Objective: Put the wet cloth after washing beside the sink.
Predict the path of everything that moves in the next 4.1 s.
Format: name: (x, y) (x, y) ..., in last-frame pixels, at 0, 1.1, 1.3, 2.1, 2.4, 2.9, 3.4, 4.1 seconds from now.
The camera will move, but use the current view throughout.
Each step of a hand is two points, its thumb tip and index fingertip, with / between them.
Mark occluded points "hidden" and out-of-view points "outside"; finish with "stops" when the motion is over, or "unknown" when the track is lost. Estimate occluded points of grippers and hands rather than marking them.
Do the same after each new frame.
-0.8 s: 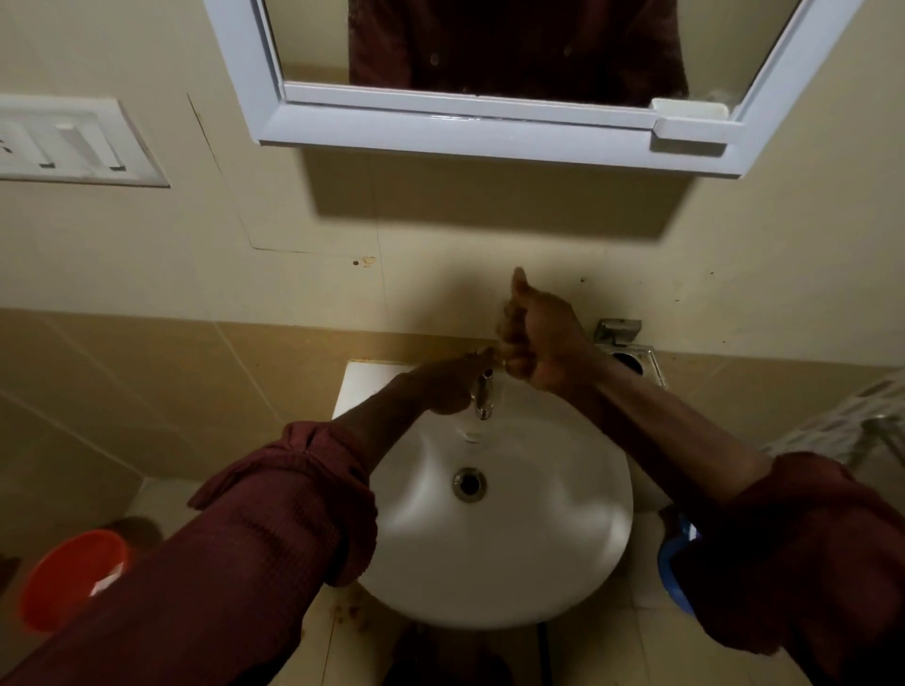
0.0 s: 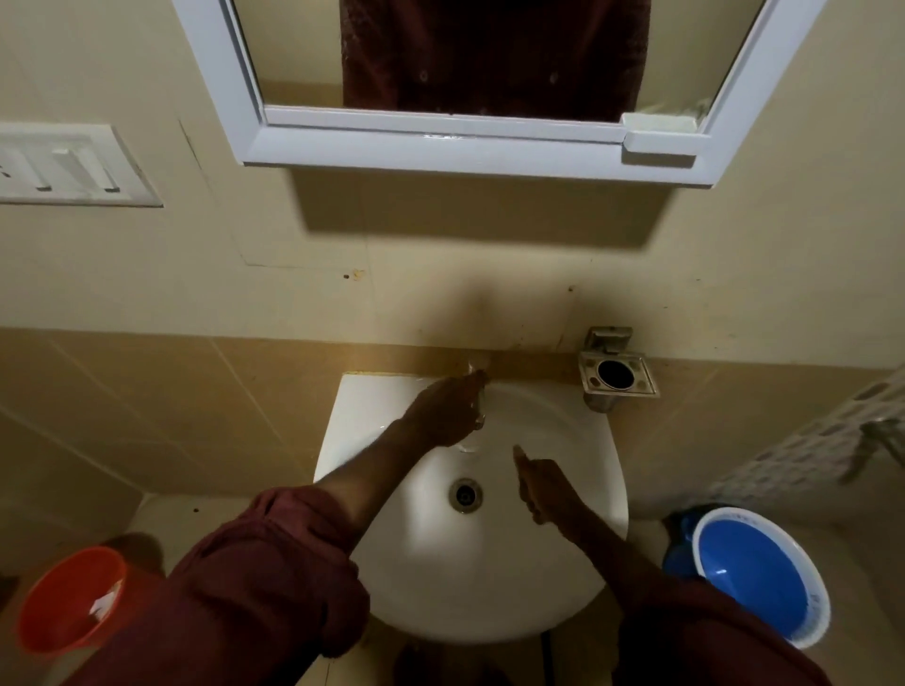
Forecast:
beige wet cloth: hidden (451, 430) (458, 428) (462, 411) (455, 405) (505, 407) (627, 361) (612, 364)
left hand: (466, 407)/(489, 371) (426, 421)/(434, 409) (433, 430)/(447, 423) (441, 399)/(449, 404) (422, 387)/(427, 382) (490, 384)/(495, 379) (598, 351)/(598, 344) (600, 375)/(585, 344)
right hand: (521, 450)/(521, 495) (476, 417)/(471, 415) (481, 405)/(472, 408) (473, 409)/(466, 399) (486, 415)/(482, 404) (542, 416)/(541, 401) (663, 370)/(664, 360) (628, 372)/(624, 363)

